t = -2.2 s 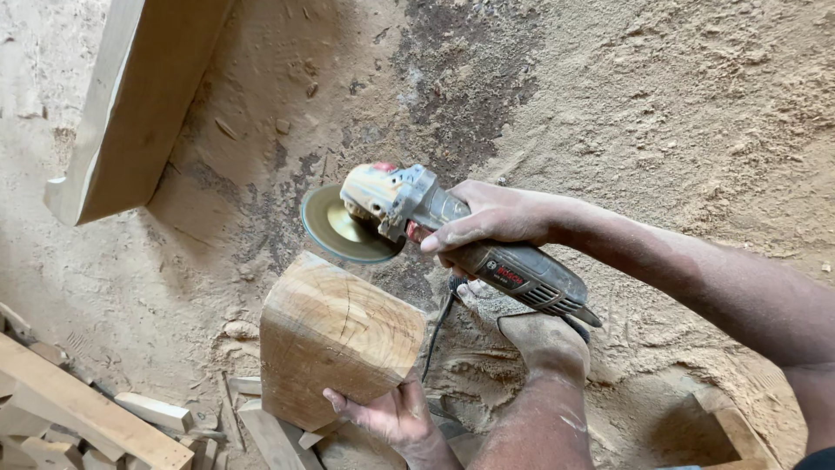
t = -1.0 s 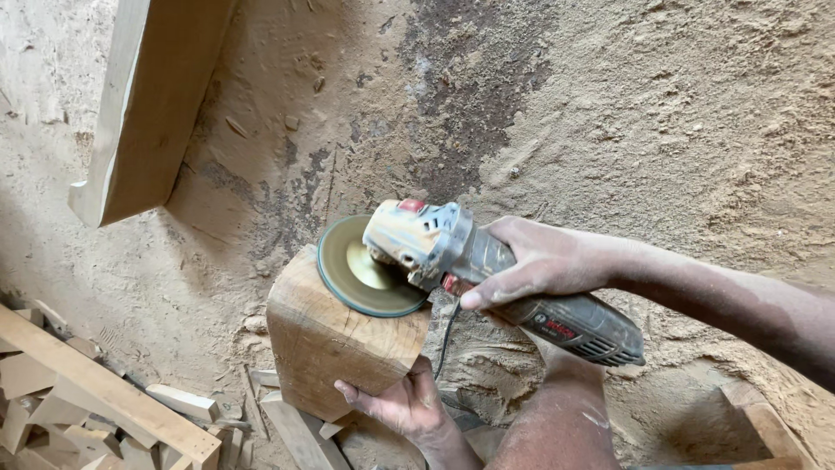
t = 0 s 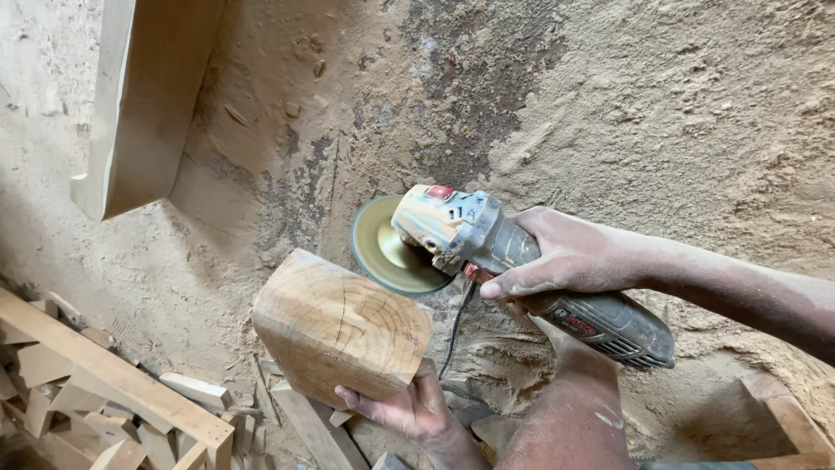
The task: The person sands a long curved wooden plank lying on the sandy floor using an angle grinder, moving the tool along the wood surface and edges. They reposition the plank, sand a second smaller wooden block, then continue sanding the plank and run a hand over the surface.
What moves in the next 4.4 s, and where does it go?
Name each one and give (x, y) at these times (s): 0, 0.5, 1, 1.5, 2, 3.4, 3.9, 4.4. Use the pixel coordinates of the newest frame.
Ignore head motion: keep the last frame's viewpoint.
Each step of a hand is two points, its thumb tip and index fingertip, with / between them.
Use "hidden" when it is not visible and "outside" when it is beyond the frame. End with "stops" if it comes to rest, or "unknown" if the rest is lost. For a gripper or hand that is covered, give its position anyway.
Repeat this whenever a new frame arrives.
angle grinder: (502, 248) (497, 253) (496, 250) (499, 241) (517, 255) (467, 227) (463, 243) (462, 207)
thick wooden plank with rounded end: (337, 333) (343, 330) (345, 331) (342, 330) (321, 332) (345, 335) (366, 342) (363, 338)
left hand: (346, 393)/(355, 346) (348, 386)/(360, 338) (353, 384)/(365, 339) (347, 390)/(358, 339) (338, 392)/(345, 345) (349, 393)/(356, 350) (360, 386)/(371, 343) (366, 396)/(373, 349)
right hand: (491, 299)/(493, 273) (488, 303)/(492, 286) (489, 301)/(489, 276) (490, 284)/(500, 273) (508, 302)/(508, 282) (454, 274)/(465, 259) (459, 297)/(458, 262) (447, 250)/(458, 246)

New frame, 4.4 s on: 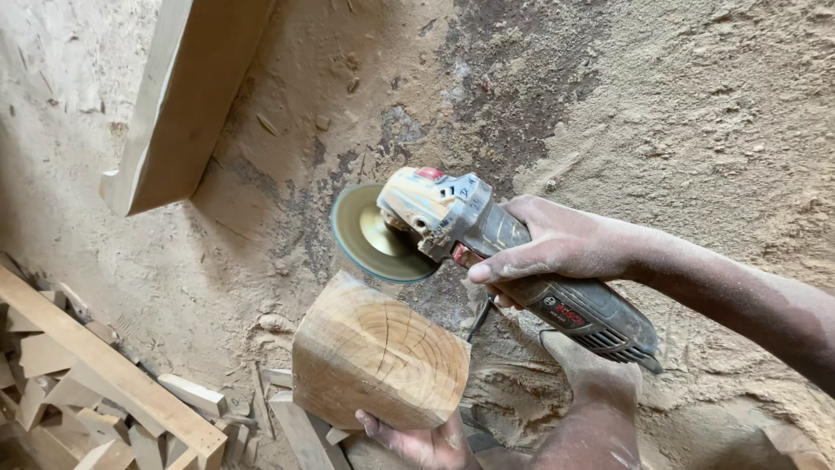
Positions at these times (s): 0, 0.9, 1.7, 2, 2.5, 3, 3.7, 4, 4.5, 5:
angle grinder: (493, 235) (484, 228) (511, 259) (519, 282) (522, 272) (534, 282) (580, 290) (560, 258) (476, 196) (501, 190)
thick wooden plank with rounded end: (373, 358) (379, 356) (364, 356) (366, 355) (348, 353) (331, 342) (365, 331) (371, 336) (386, 345) (384, 338)
left hand: (373, 420)/(382, 370) (365, 416)/(380, 371) (361, 418)/(371, 368) (362, 411)/(375, 362) (345, 418)/(357, 366) (339, 408)/(354, 354) (368, 372)/(382, 328) (377, 378)/(400, 332) (383, 390)/(406, 341) (387, 379)/(413, 334)
right hand: (478, 278)/(485, 274) (473, 268)/(486, 263) (505, 299)/(510, 289) (520, 334)/(503, 303) (513, 316)/(518, 302) (522, 331)/(528, 310) (571, 351)/(540, 278) (547, 325)/(539, 255) (473, 259)/(478, 215) (496, 249)/(497, 213)

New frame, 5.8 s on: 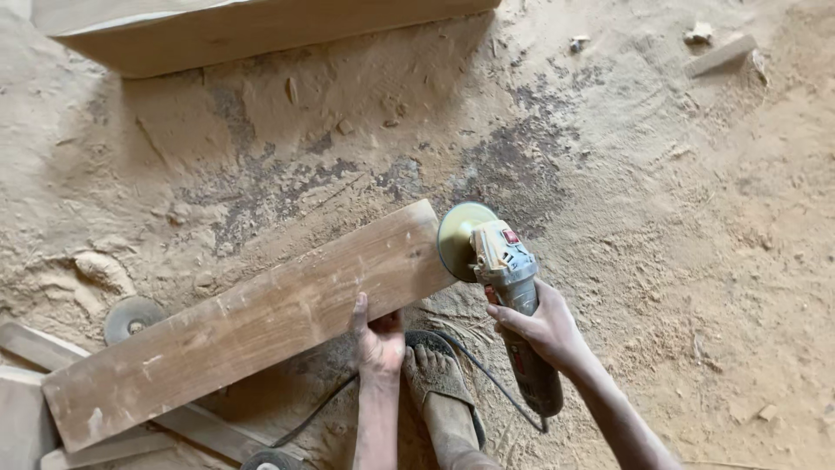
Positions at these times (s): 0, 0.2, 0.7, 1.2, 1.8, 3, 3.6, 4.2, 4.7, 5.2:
angle grinder: (515, 287) (525, 285) (511, 268) (534, 265) (453, 242) (332, 308) (232, 360) (344, 279) (420, 243) (281, 305)
thick wooden plank with rounded end: (254, 324) (254, 322) (230, 353) (237, 308) (231, 294) stops
left hand: (365, 305)/(362, 291) (366, 292)/(365, 280) (455, 352)/(423, 295) (355, 295)/(333, 226) (488, 322)/(463, 287) (404, 354)/(394, 332) (321, 374)/(316, 355) (415, 319)/(408, 299) (479, 298)/(466, 279) (358, 324)/(358, 317)
right hand: (494, 312)/(504, 297) (503, 303)/(512, 293) (487, 287)/(497, 275) (516, 277)/(519, 271) (433, 257)/(438, 242) (327, 339)/(346, 307) (234, 393)/(252, 349) (343, 308)/(353, 277) (407, 269)/(418, 252) (270, 341)/(284, 308)

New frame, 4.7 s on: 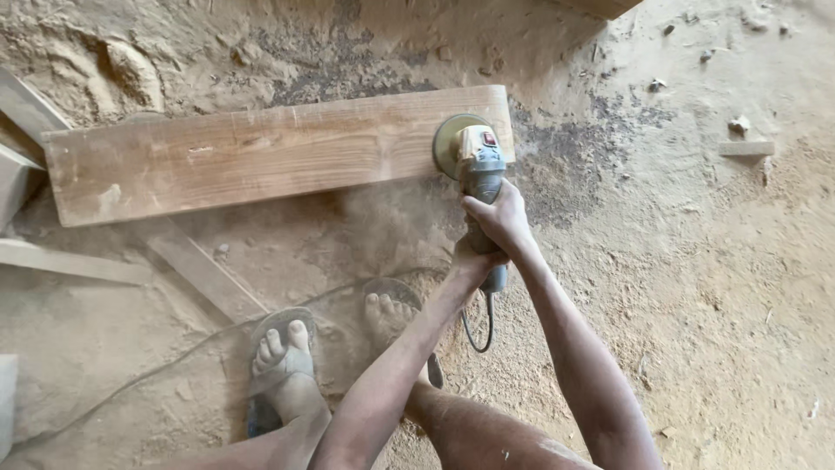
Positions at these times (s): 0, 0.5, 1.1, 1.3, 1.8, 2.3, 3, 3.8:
angle grinder: (481, 185) (331, 187) (273, 217) (329, 219) (428, 210) (515, 177) (342, 175) (244, 178)
left hand: (513, 252)/(499, 236) (390, 236)/(385, 232) (340, 250)/(341, 250) (391, 259)/(388, 251) (477, 270)/(465, 250) (530, 250)/(517, 239) (393, 238)/(388, 227) (320, 218)/(301, 207)
right hand: (467, 201)/(477, 192) (321, 211)/(339, 188) (268, 246)/(290, 213) (326, 246)/(343, 218) (416, 232)/(433, 214) (494, 188)/(502, 185) (329, 194)/(360, 176) (238, 209)/(251, 167)

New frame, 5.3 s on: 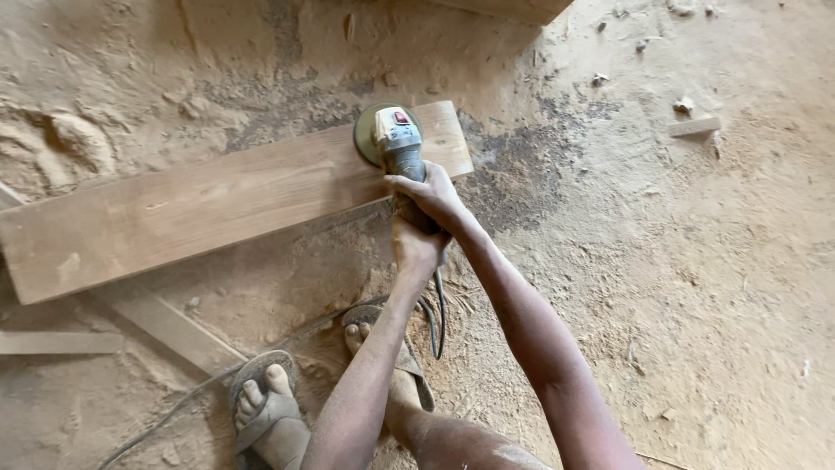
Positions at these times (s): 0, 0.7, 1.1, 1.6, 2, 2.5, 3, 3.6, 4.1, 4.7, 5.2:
angle grinder: (404, 162) (413, 165) (293, 205) (265, 232) (393, 192) (393, 212) (220, 282) (410, 234) (411, 216) (327, 192) (460, 148)
left hand: (450, 217)/(428, 219) (444, 230)/(423, 226) (344, 258)/(337, 258) (319, 263)/(322, 262) (430, 245)/(425, 243) (436, 272)/(413, 264) (295, 291)/(286, 287) (444, 273)/(442, 265) (453, 264)/(442, 258) (377, 237)/(366, 236) (490, 217)/(462, 210)
right hand: (384, 175)/(392, 174) (389, 171)/(399, 173) (267, 229)/(282, 216) (239, 259)/(262, 241) (376, 208)/(385, 209) (376, 232)/(386, 230) (206, 313)/(222, 282) (400, 254)/(411, 249) (398, 235)/(406, 235) (307, 215)/(320, 205) (438, 154)/(443, 160)

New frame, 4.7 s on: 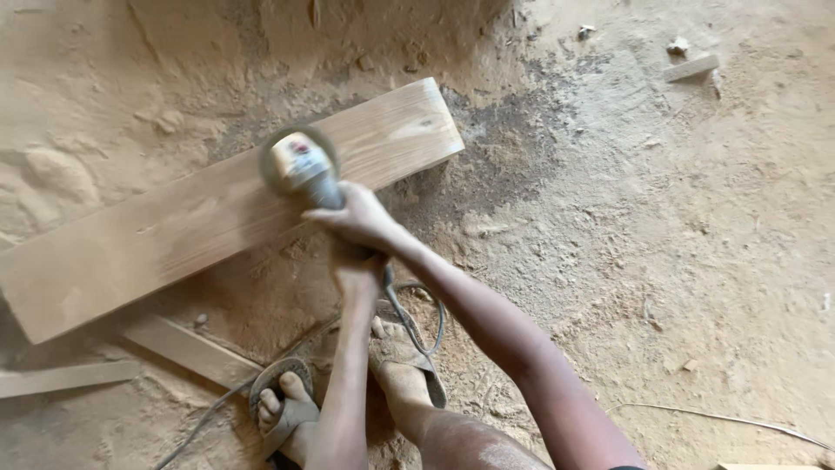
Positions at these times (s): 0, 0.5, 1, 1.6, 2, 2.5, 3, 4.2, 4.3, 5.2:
angle grinder: (320, 189) (450, 124) (522, 212) (438, 119) (465, 166) (469, 186) (358, 171) (424, 181) (438, 158) (429, 176)
left hand: (378, 228)/(366, 228) (490, 191)/(460, 188) (539, 284)/(500, 257) (474, 190)/(439, 182) (496, 244)/(459, 224) (498, 258)/(458, 241) (399, 236)/(388, 224) (473, 240)/(434, 231) (480, 222)/(455, 206) (475, 236)/(435, 225)
right hand: (303, 216)/(315, 203) (427, 134)/(433, 140) (504, 221)/(503, 221) (420, 127)/(424, 133) (451, 175)/(453, 182) (451, 199)/(457, 196) (345, 194)/(354, 183) (410, 196)/(417, 191) (424, 173)/(431, 170) (418, 193)/(425, 186)

